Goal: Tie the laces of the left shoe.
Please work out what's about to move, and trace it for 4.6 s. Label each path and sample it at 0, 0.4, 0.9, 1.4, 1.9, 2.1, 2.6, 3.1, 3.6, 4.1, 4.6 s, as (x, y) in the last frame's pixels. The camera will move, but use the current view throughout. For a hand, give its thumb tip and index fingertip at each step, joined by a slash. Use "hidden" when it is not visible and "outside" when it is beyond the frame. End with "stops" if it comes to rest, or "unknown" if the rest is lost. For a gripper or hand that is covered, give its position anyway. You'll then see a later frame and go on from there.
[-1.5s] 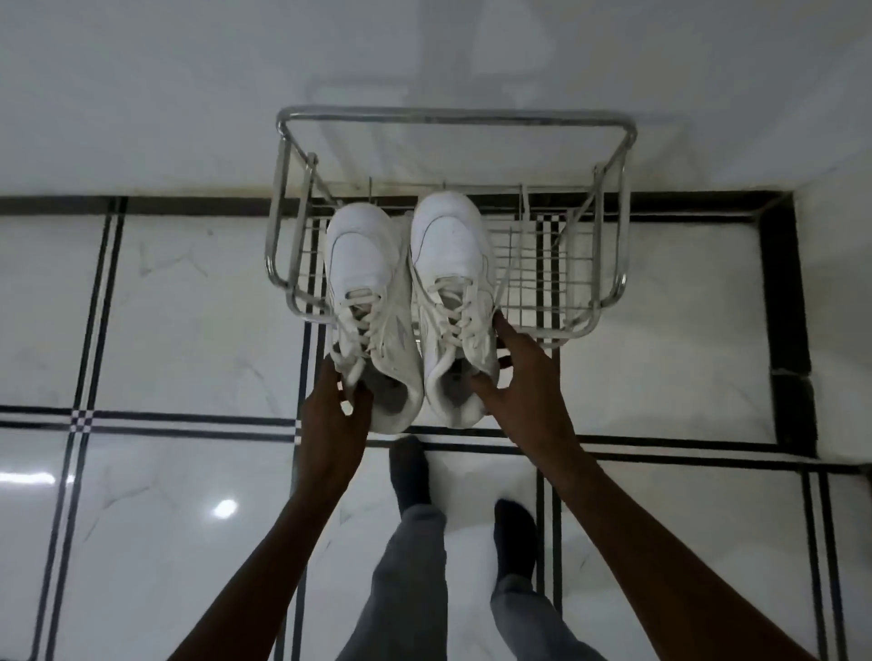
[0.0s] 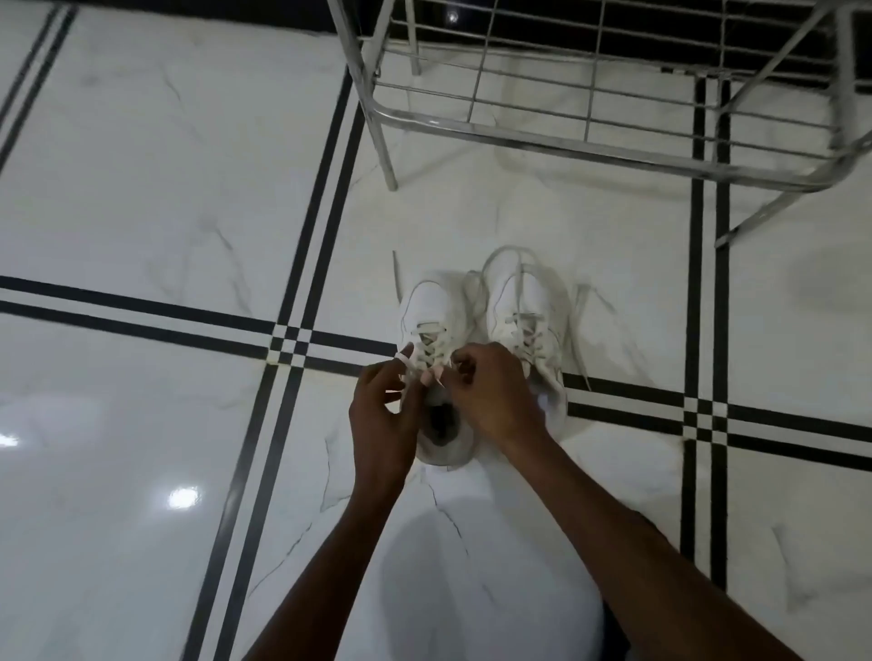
white sneaker (left foot): (436, 368) (438, 366) (438, 370) (433, 376) (429, 375) (426, 383) (426, 385) (427, 380) (428, 378) (427, 379) (432, 368)
left hand: (423, 375)/(417, 357) (415, 339)/(370, 293) (430, 361)/(419, 357) (411, 351)/(402, 363) (404, 343)/(400, 355) (395, 317)/(398, 321) (399, 312)/(423, 342) (406, 325)/(410, 299) (345, 318)/(359, 343) (346, 321)/(352, 334) (335, 373)/(326, 374)
right hand: (440, 363)/(452, 361) (453, 327)/(460, 330) (430, 360)/(447, 356) (453, 344)/(459, 339) (435, 333)/(446, 352) (440, 313)/(429, 326) (417, 342)/(436, 356) (422, 336)/(427, 322) (488, 308)/(477, 318) (456, 322)/(450, 324) (509, 332)/(501, 307)

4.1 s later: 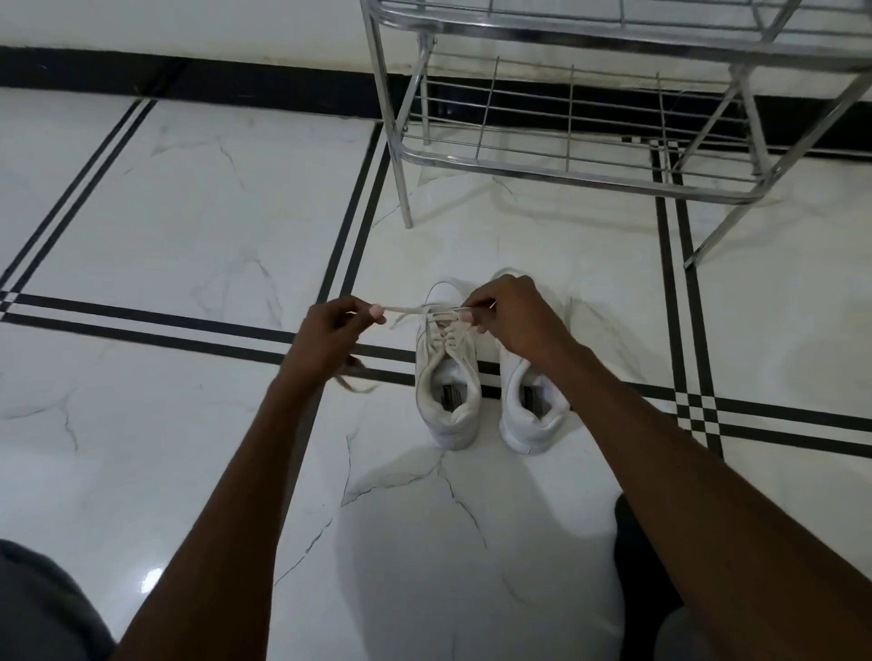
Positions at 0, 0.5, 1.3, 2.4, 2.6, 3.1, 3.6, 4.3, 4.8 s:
left hand: (381, 305)/(383, 321) (361, 369)/(351, 375) (403, 362)/(420, 360) (403, 371)/(402, 365) (401, 377)/(402, 370) (416, 345)/(409, 364) (426, 293)/(434, 317) (426, 317)/(440, 300) (434, 325)/(429, 291)
right hand: (471, 313)/(466, 316) (516, 324)/(508, 304) (479, 346)/(468, 348) (485, 359)/(481, 368) (486, 361)/(479, 370) (464, 336)/(480, 355) (457, 290)/(447, 309) (441, 326)/(443, 323) (437, 313)/(442, 324)

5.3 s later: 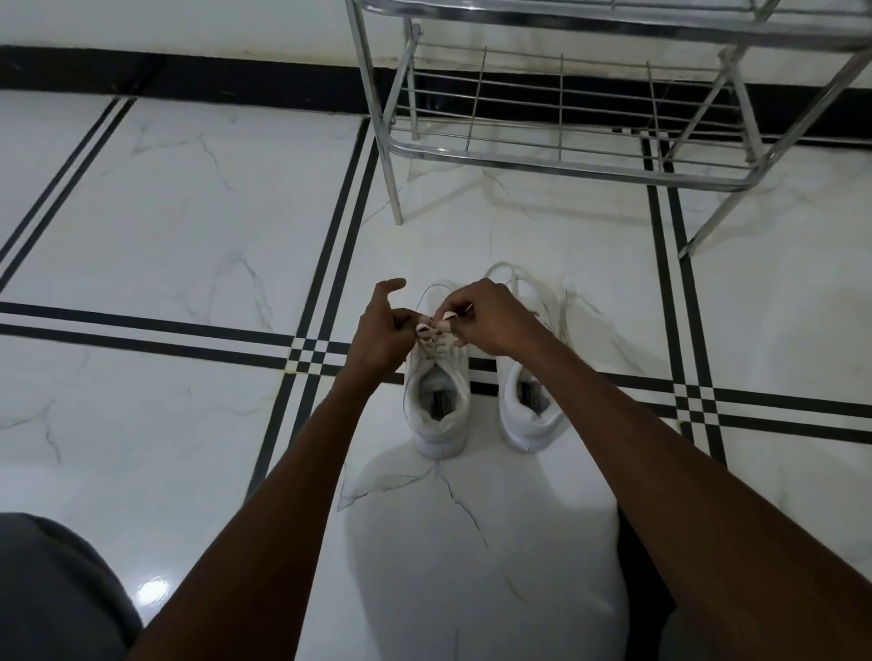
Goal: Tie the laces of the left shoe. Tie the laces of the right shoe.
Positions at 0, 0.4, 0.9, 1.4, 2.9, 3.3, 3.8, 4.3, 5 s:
white sneaker (left foot): (437, 371) (437, 370) (437, 370) (445, 365) (441, 368) (421, 368) (414, 373) (414, 361) (414, 361)
left hand: (420, 327)/(405, 285) (418, 313)/(421, 288) (386, 330)/(395, 326) (364, 364)/(376, 358) (378, 368)/(394, 364) (384, 335)/(396, 341) (434, 317)/(439, 317) (532, 347)/(522, 337) (506, 341)/(499, 348)
right hand: (443, 325)/(439, 322) (446, 318)/(447, 317) (498, 322)/(506, 324) (522, 332)/(528, 329) (472, 347)/(472, 346) (439, 343)/(446, 348) (483, 322)/(479, 319) (541, 337)/(549, 350) (533, 344)/(540, 345)

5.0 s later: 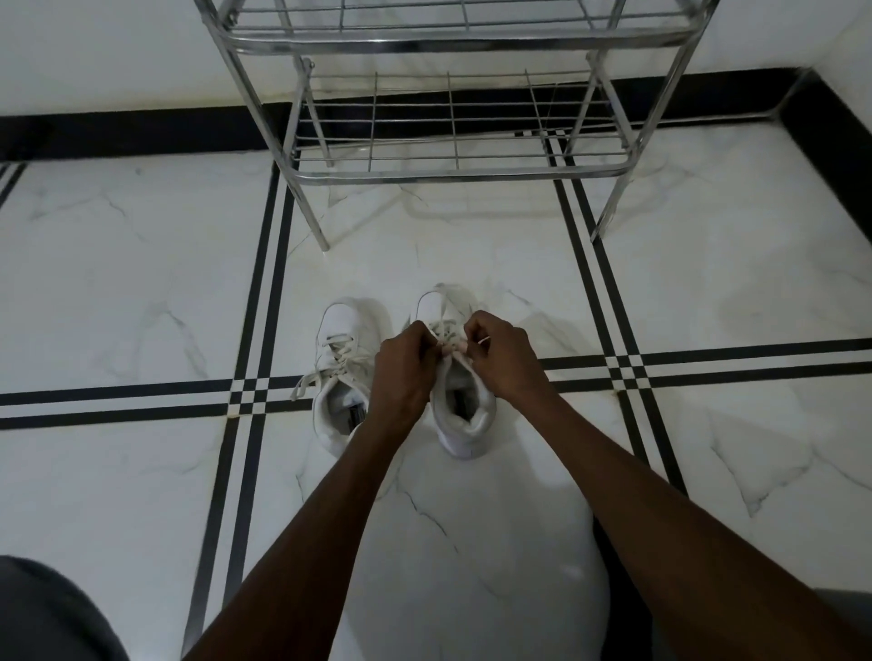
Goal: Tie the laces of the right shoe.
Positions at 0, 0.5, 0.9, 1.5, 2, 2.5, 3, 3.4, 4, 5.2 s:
left hand: (438, 346)/(433, 354) (430, 350)/(424, 350) (434, 309)/(437, 322) (432, 307)/(451, 335) (428, 307)/(444, 334) (420, 311)/(418, 312) (345, 353)/(340, 345) (419, 359)/(433, 359) (409, 401)/(411, 388) (424, 387)/(420, 369)
right hand: (464, 345)/(470, 344) (466, 348)/(471, 346) (461, 312)/(461, 310) (446, 329)/(454, 339) (450, 337)/(456, 341) (457, 314)/(460, 308) (503, 342)/(512, 346) (470, 354)/(465, 347) (501, 364)/(494, 367) (497, 359)/(492, 361)

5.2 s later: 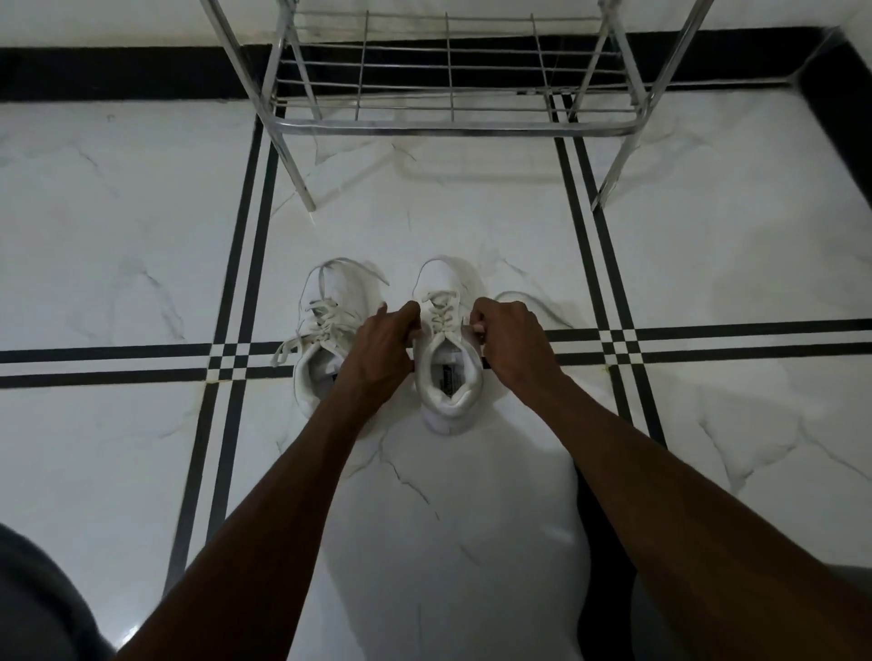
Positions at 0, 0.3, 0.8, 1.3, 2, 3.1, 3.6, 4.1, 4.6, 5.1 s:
left hand: (412, 356)/(407, 337) (415, 358)/(406, 340) (405, 336)/(413, 336) (397, 361)/(402, 343) (429, 256)/(436, 286) (431, 301)/(445, 250) (430, 300)/(423, 265) (429, 300)/(445, 290) (388, 329)/(397, 329) (368, 347)/(380, 340)
right hand: (489, 329)/(483, 331) (494, 329)/(483, 336) (481, 327)/(461, 322) (474, 332)/(472, 335) (476, 260)/(462, 279) (436, 281)/(443, 288) (453, 308)/(451, 302) (451, 293)/(456, 291) (502, 320)/(514, 328) (512, 326)/(523, 335)

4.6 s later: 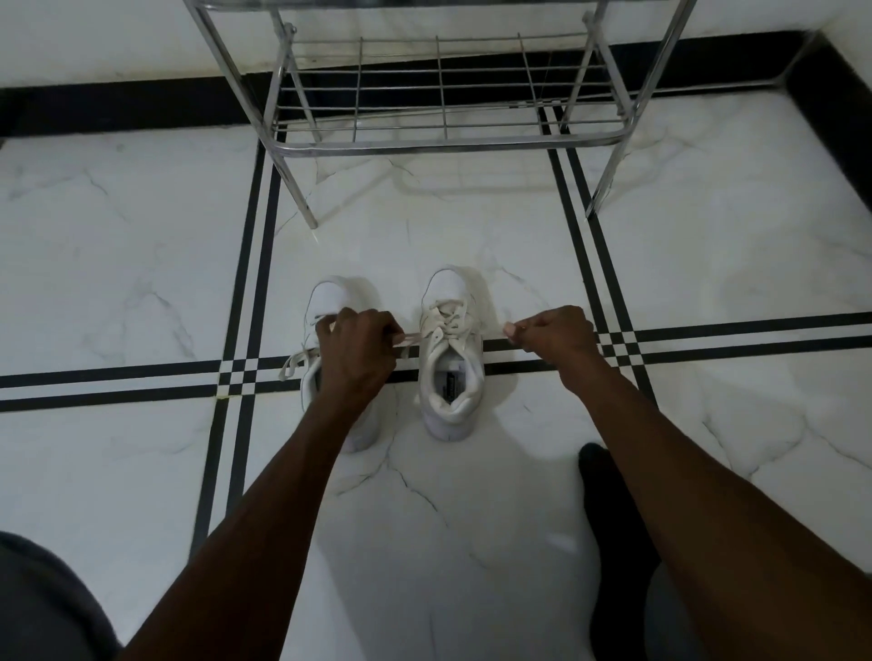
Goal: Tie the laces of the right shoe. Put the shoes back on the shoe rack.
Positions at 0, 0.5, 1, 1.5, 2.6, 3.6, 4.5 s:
white sneaker (left foot): (335, 361) (335, 361) (335, 361) (335, 361) (335, 364) (302, 235) outside
white sneaker (right foot): (450, 354) (450, 355) (450, 355) (451, 355) (414, 350) (436, 238) outside
left hand: (391, 339)/(399, 339) (372, 358)/(383, 351) (423, 343)/(432, 319) (405, 373)/(410, 359) (335, 385)/(317, 371) (297, 287)/(277, 276) outside
right hand: (502, 327)/(514, 333) (512, 332)/(523, 340) (482, 339)/(472, 314) (514, 351)/(502, 357) (422, 368)/(432, 334) (473, 278)/(476, 214) outside

